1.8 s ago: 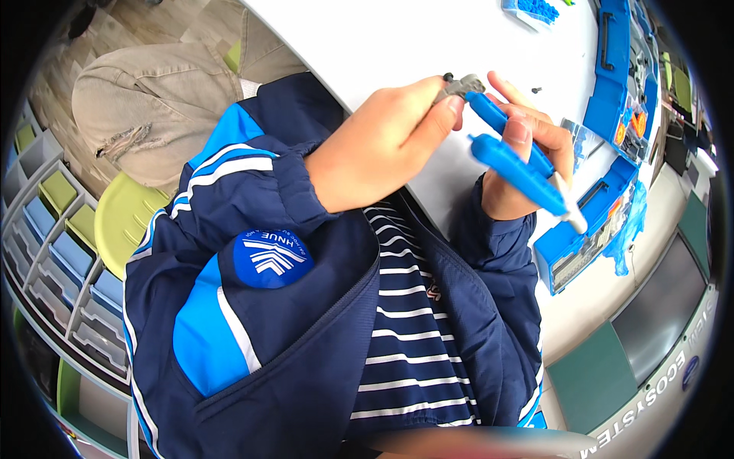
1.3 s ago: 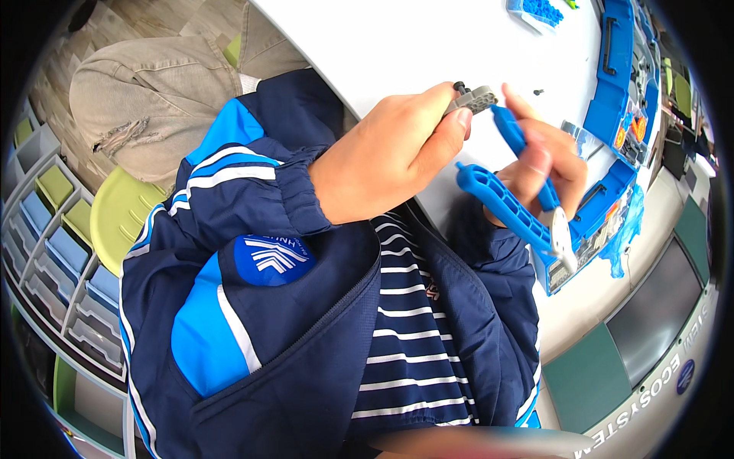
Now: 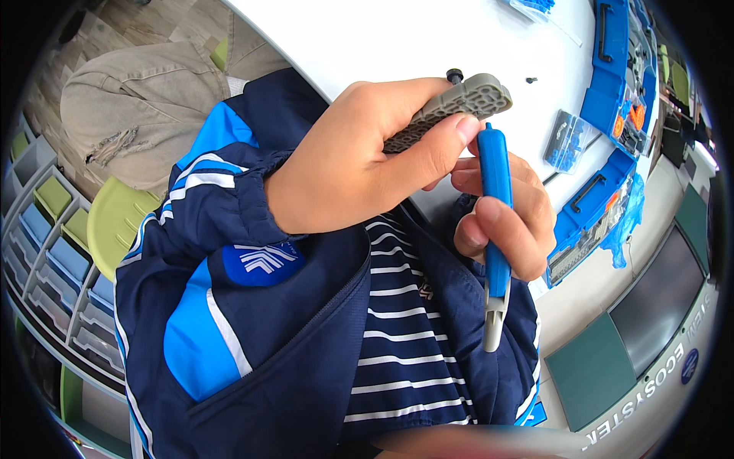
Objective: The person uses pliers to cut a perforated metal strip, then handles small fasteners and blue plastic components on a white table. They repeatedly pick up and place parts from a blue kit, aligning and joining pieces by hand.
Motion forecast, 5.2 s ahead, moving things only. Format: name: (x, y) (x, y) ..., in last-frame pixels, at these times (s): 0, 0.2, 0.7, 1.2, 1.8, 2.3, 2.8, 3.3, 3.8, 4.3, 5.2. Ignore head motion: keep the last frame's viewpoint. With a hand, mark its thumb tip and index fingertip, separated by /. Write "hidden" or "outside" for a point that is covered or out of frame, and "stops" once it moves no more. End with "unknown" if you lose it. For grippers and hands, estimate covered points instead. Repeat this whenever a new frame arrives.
blue-handled pliers: (497, 229) (489, 229) (498, 230) (494, 235) (501, 239) (502, 234) (504, 189) (500, 154) (500, 134) (479, 137) (493, 141)
long gray perforated strip: (434, 118) (459, 119) (464, 129) (462, 135) (461, 137) (457, 130) (456, 94) (445, 83) (438, 80) (378, 128) (433, 77)
small black pin: (455, 77) (463, 91) (464, 101) (462, 109) (462, 110) (452, 106) (454, 74) (438, 69) stops
left hand: (463, 129)/(473, 137) (460, 142)/(467, 141) (466, 151)/(472, 136) (462, 161)/(466, 147) (457, 163)/(462, 155) (452, 156)/(458, 147) (455, 115)/(451, 128) (447, 97)/(445, 115) (440, 95)/(442, 111) (433, 65)/(433, 107) (443, 79)/(445, 101)
right hand: (425, 213)/(471, 205) (419, 234)/(463, 228) (426, 251)/(467, 230) (426, 253)/(463, 232) (430, 265)/(468, 238) (429, 244)/(466, 215) (443, 179)/(479, 154) (441, 138)/(464, 125) (453, 134)/(473, 114) (442, 113)/(453, 92) (463, 116)/(477, 98)

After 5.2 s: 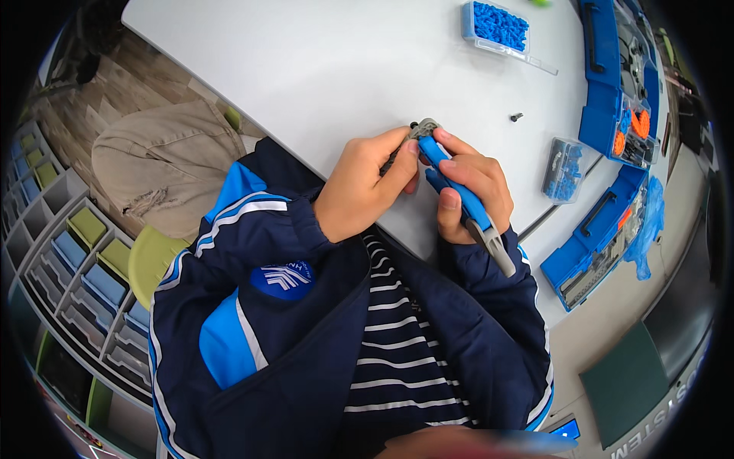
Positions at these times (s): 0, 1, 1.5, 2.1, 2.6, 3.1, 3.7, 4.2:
blue-handled pliers: (466, 200) (468, 191) (463, 187) (472, 183) (478, 146) (492, 120) (496, 94) (459, 63)
long gray perforated strip: (411, 139) (421, 132) (419, 131) (410, 135) (374, 184) (382, 176) (393, 169) (346, 147)
left hand: (418, 143)/(427, 159) (419, 146)/(416, 161) (419, 145)/(415, 161) (421, 138)/(427, 160) (425, 132)/(437, 135) (429, 120)/(445, 135) (448, 112)/(460, 127) (383, 105)/(413, 110)
right hand: (437, 178)/(447, 160) (442, 181)/(449, 159) (431, 170)/(441, 152) (442, 159)/(446, 143) (467, 133)/(456, 116) (486, 100)/(478, 84) (478, 72)/(482, 58) (427, 51)/(435, 38)

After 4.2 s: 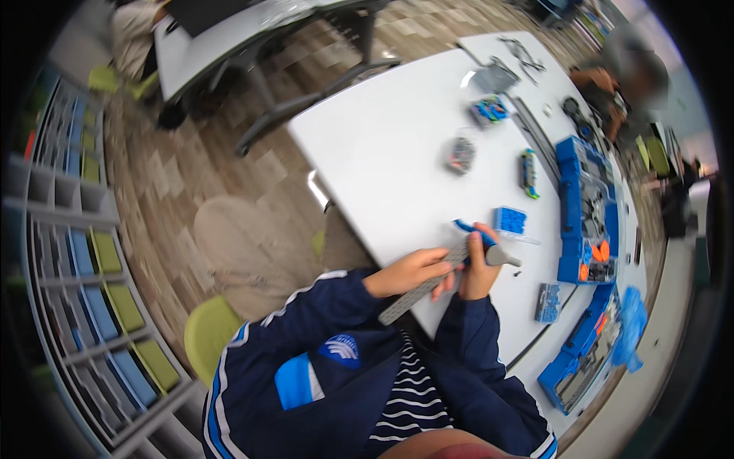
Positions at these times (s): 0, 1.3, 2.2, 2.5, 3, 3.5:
blue-handled pliers: (487, 243) (463, 261) (473, 256) (473, 256) (464, 254) (462, 255)
long gray perforated strip: (422, 289) (410, 275) (430, 262) (433, 269) (405, 245) (400, 234)
left hand: (450, 266)/(461, 271) (416, 263)/(420, 289) (428, 255)/(432, 273) (432, 267)/(430, 282) (372, 235)/(367, 231) (347, 205)/(345, 201)
right hand: (472, 237)/(476, 228) (446, 255)/(447, 244) (456, 253)/(460, 237) (457, 253)/(460, 237) (447, 255)/(452, 238) (445, 256)/(450, 239)

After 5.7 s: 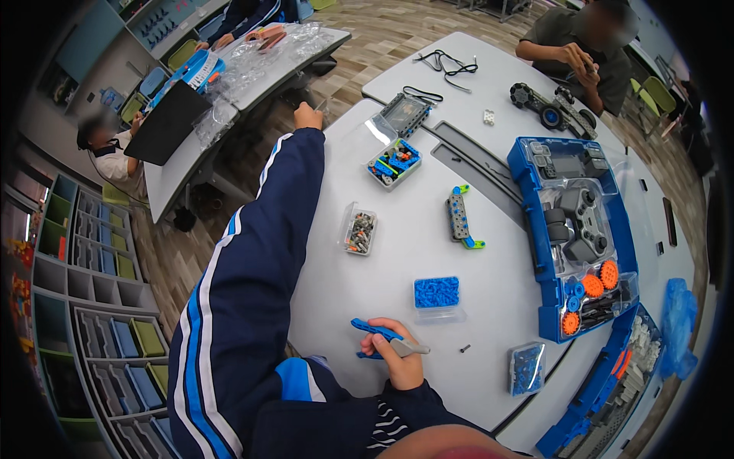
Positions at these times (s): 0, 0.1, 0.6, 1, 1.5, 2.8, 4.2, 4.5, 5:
long gray perforated strip: (321, 106) (319, 106) (318, 106) (322, 106) (323, 108) (265, 120) (269, 53) stops
left hand: (316, 109)/(310, 112) (314, 107)/(309, 110) (315, 108)/(310, 113) (317, 112)/(310, 115) (315, 111)/(309, 118) (249, 147)/(255, 150) (263, 61)/(267, 65) stops

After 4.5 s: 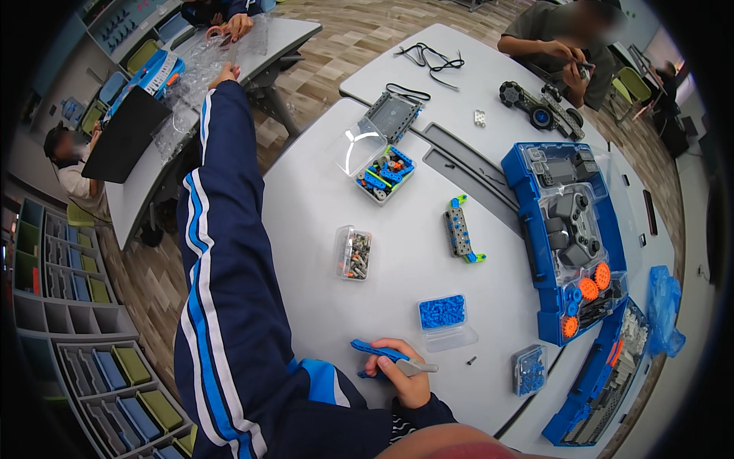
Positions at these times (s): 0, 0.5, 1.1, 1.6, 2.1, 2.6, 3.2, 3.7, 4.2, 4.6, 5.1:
blue-handled pliers: (391, 359) (391, 357) (392, 355) (395, 351) (394, 350) (447, 372) (491, 379) (471, 363) stops
long gray perforated strip: (233, 53) (232, 56) (223, 47) (254, 23) (316, 118) (353, 299) (358, 356) (377, 404) outside (624, 422) (633, 414)
left hand: (227, 62)/(232, 66) (227, 64)/(232, 68) (216, 57)/(220, 62) (232, 42)/(237, 46) (251, 153)/(269, 156) (297, 326)/(307, 327) (314, 380)/(310, 384) (321, 404)/(323, 404) (359, 402)/(372, 387) (345, 378)/(352, 369) (348, 376)/(353, 370)

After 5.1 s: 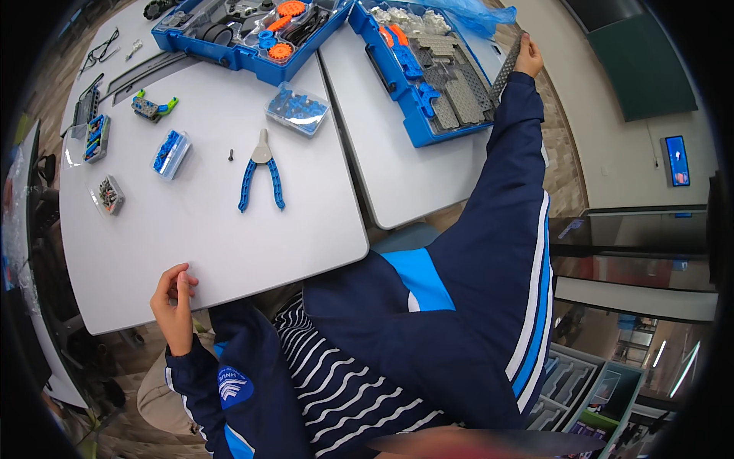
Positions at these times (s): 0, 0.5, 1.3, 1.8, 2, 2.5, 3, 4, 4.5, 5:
long gray perforated strip: (507, 65) (485, 78) (473, 79) (475, 78) (475, 78) (475, 78) (475, 78) hidden hidden hidden
small black pin: (231, 155) (231, 155) (231, 155) (231, 155) (231, 155) (231, 155) (231, 155) (198, 214) stops
left hand: (182, 274)/(186, 267) (183, 275)/(186, 268) (186, 276)/(188, 268) (188, 279)/(188, 270) (188, 279)/(189, 270) (188, 281)/(189, 270) (185, 278)/(186, 268) (192, 225)/(188, 208) (197, 226)/(195, 215) (197, 227)/(195, 213)
right hand: (524, 35)/(519, 37) (486, 50)/(489, 53) (471, 60)/(476, 63) (477, 60)/(482, 60) (479, 65)/(481, 60) (486, 81)/(478, 74) (489, 72)/(489, 68) (199, 216)/(196, 210) (207, 215)/(196, 211) (207, 217)/(194, 214)

